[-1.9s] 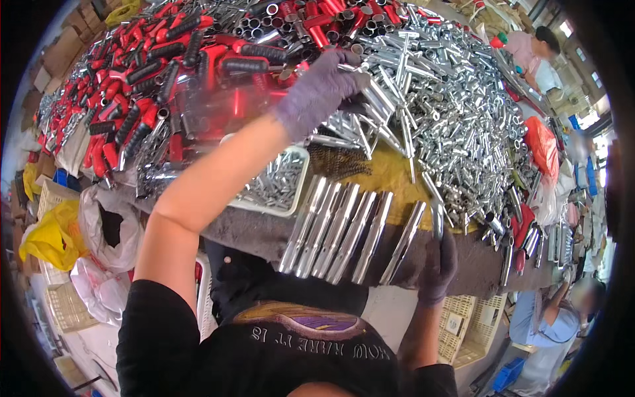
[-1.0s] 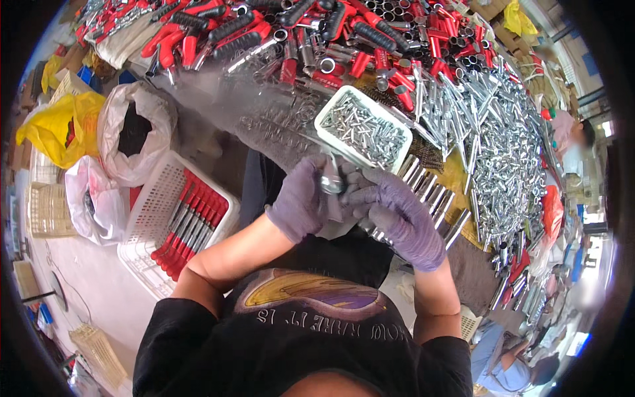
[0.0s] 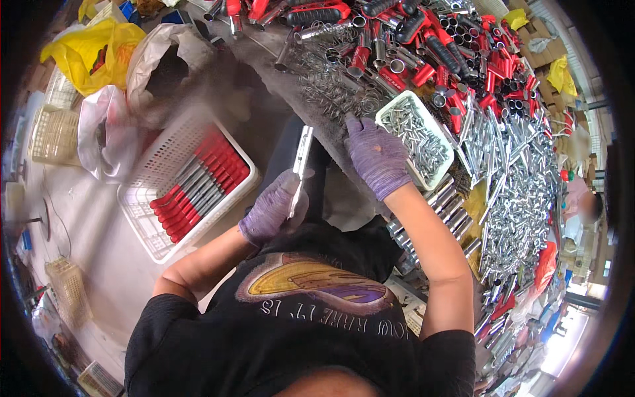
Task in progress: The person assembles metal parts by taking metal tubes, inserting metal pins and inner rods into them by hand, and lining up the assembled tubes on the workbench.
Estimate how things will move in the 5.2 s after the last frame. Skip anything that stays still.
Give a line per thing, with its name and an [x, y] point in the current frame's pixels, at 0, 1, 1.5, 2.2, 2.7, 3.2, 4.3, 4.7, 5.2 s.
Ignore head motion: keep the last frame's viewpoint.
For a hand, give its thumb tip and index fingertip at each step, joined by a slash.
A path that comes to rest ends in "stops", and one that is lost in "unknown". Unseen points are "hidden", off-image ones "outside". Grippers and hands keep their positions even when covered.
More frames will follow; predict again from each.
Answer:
slotted chrome inner tube: [301, 164] [356, 69] [389, 61] [440, 86] [448, 88] [446, 87] [463, 95] [391, 122] [381, 120]
left hand: [295, 177]/[311, 178] [355, 94]/[335, 75] [381, 80]/[369, 60] [424, 112]/[419, 88] [430, 104]/[426, 85] [426, 94]/[429, 77] [454, 114]/[443, 97] [385, 141]/[379, 112] [372, 135]/[376, 117]
right hand: [354, 140]/[357, 125] [399, 117]/[401, 104] [397, 151]/[388, 147] [446, 100]/[448, 94] [464, 104]/[463, 101] [449, 120]/[450, 101] [522, 114]/[518, 106] [441, 96]/[432, 94] [407, 59]/[411, 50]

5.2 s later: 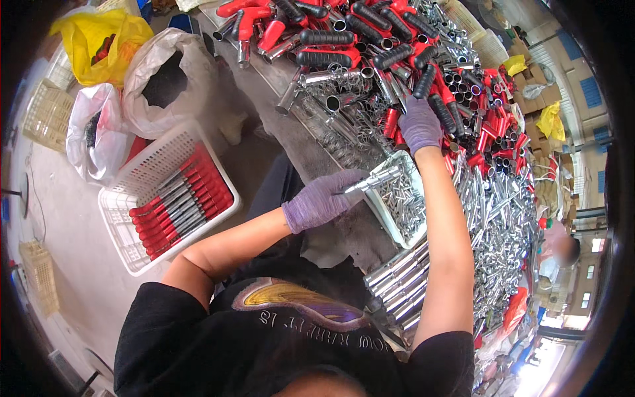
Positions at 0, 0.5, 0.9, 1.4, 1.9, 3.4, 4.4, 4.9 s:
slotted chrome inner tube: [373, 180] [370, 193] [396, 248] [365, 282] [364, 261] [384, 299] [432, 326] [432, 326]
wide chrome outer tube: [399, 92] [465, 129] [459, 232] [404, 274] [395, 255] [415, 300] [442, 305] [442, 305]
short steel rod: hidden hidden hidden hidden hidden hidden [454, 279] [429, 315]
left hand: [363, 194]/[368, 175] [360, 191]/[362, 199] [389, 242]/[373, 260] [374, 253]/[380, 275] [374, 261]/[379, 255] [379, 313]/[386, 295] [392, 294]/[409, 277] [430, 319]/[435, 309]
right hand: [406, 113]/[411, 104] [484, 140]/[486, 131] [491, 222]/[488, 205] [437, 236]/[422, 239] [400, 212]/[397, 208] [419, 298]/[424, 278] [452, 290]/[453, 286] [420, 321]/[416, 305]

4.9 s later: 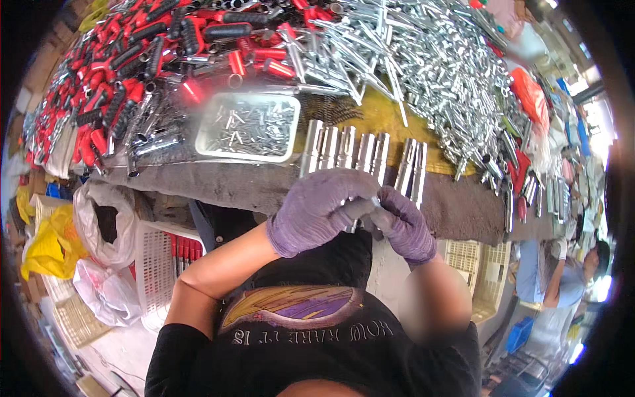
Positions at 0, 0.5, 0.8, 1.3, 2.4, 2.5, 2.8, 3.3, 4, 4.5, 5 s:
short steel rod: [375, 201] [362, 213] [447, 134] hidden [292, 146] [290, 148] [292, 163] hidden hidden hidden hidden
slotted chrome inner tube: hidden hidden hidden [425, 23] [278, 162] [270, 163] [262, 168] [205, 176] [216, 160] [207, 146] [208, 137]
wide chrome outer tube: hidden hidden hidden hidden hidden hidden hidden [178, 68] [178, 68] [178, 68] [192, 62]
left hand: [369, 209]/[370, 191] [355, 233]/[360, 210] [314, 185]/[313, 152] [281, 184]/[281, 164] [276, 175]/[283, 144] [267, 172]/[278, 147] [238, 169]/[257, 154] [207, 179]/[224, 175] [217, 180]/[232, 180] [207, 159]/[215, 146] [209, 157]/[204, 142]
right hand: [371, 217]/[361, 199] [372, 224]/[358, 221] [434, 135]/[431, 131] [428, 28]/[427, 19] [291, 175]/[298, 152] [289, 170]/[295, 147] [290, 165]/[281, 143] [204, 158]/[221, 141] [228, 64]/[228, 55] [195, 115]/[208, 114] [207, 64]/[216, 50]

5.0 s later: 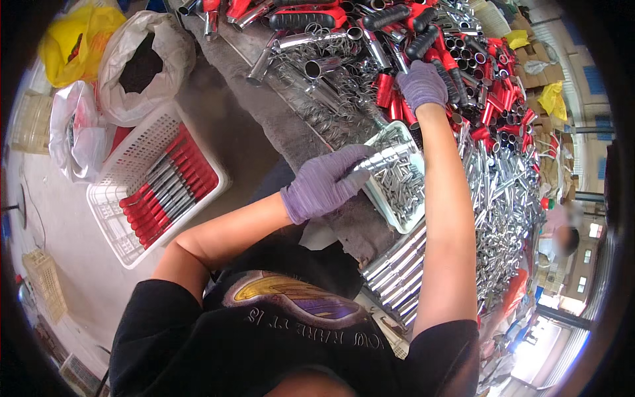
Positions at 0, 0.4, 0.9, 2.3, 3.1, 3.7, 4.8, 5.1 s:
slotted chrome inner tube: [382, 158] [388, 170] [378, 248] [342, 249] [340, 253] [354, 277] [411, 320] [411, 320]
wide chrome outer tube: [399, 58] [465, 106] [459, 225] [380, 237] [380, 232] [399, 281] [440, 298] [440, 298]
short steel rod: hidden hidden hidden hidden hidden hidden [475, 224] [481, 249]
left hand: [367, 174]/[369, 152] [375, 175]/[380, 180] [388, 238]/[389, 257] [361, 255]/[364, 252] [367, 252]/[365, 247] [366, 303]/[373, 274] [388, 261]/[392, 247] [413, 259]/[431, 236]
right hand: [403, 73]/[416, 71] [496, 115]/[490, 104] [509, 207]/[492, 180] [388, 174]/[391, 158] [381, 252]/[386, 242] [401, 302]/[406, 268] [472, 227]/[477, 226] [466, 248]/[473, 245]

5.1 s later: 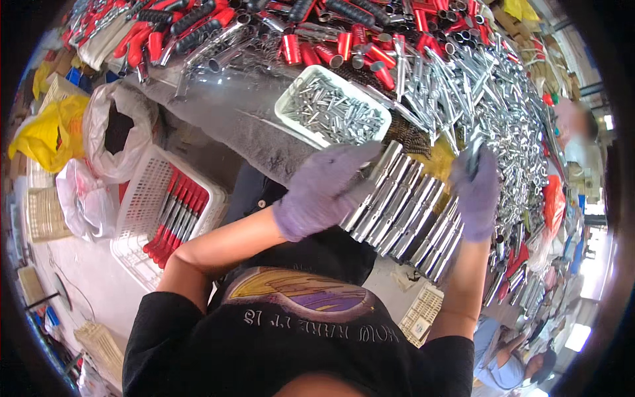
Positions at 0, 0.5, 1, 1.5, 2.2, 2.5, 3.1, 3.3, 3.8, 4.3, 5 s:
short steel rod: [474, 156] [392, 231] [395, 225] [451, 158] hidden hidden [383, 186] hidden hidden hidden hidden
slotted chrome inner tube: hidden hidden hidden hidden [495, 66] [521, 75] [360, 182] [347, 204] [285, 171] [280, 167] [272, 147]
left hand: [372, 190]/[378, 155] [387, 256]/[396, 230] [389, 240]/[400, 214] [351, 172]/[359, 151] [320, 175]/[327, 168] [327, 172]/[334, 164] [352, 196]/[354, 168] [347, 213]/[353, 183] [246, 166]/[252, 119] [270, 190]/[286, 174] [270, 161]/[282, 161]
right hand: [455, 161]/[464, 156] [416, 245]/[364, 211] [409, 239]/[379, 219] [437, 158]/[443, 142] [493, 77]/[495, 69] [509, 79]/[517, 81] [392, 188]/[393, 170] [363, 195]/[359, 178] [304, 204]/[320, 184] [307, 99]/[312, 81] [281, 105]/[288, 97]

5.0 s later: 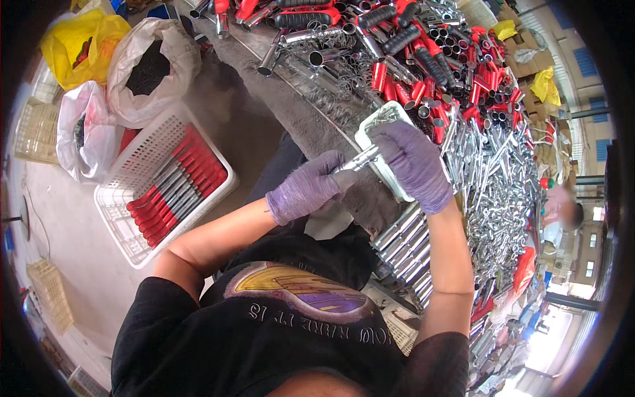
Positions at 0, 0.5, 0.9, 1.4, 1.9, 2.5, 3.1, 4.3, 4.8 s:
slotted chrome inner tube: [359, 161] [332, 153] [358, 166] [383, 214] [379, 234] [358, 217] [362, 216] [378, 239] [434, 303]
wide chrome outer tube: [369, 43] [366, 41] [450, 97] [458, 183] [406, 215] [387, 197] [391, 197] [401, 235] [466, 296]
left hand: [354, 173]/[354, 175] [325, 161]/[331, 154] [349, 172]/[351, 173] [384, 202]/[381, 210] [393, 221]/[399, 220] [372, 210]/[371, 215] [377, 210]/[368, 221] [375, 251]/[382, 223] [408, 302]/[404, 291]
right hand: [392, 133]/[387, 125] [367, 43]/[381, 42] [440, 98]/[442, 91] [476, 176]/[485, 152] [423, 189]/[415, 188] [395, 157]/[398, 144] [390, 153]/[392, 145] [392, 245]/[401, 213] [482, 289]/[482, 280]

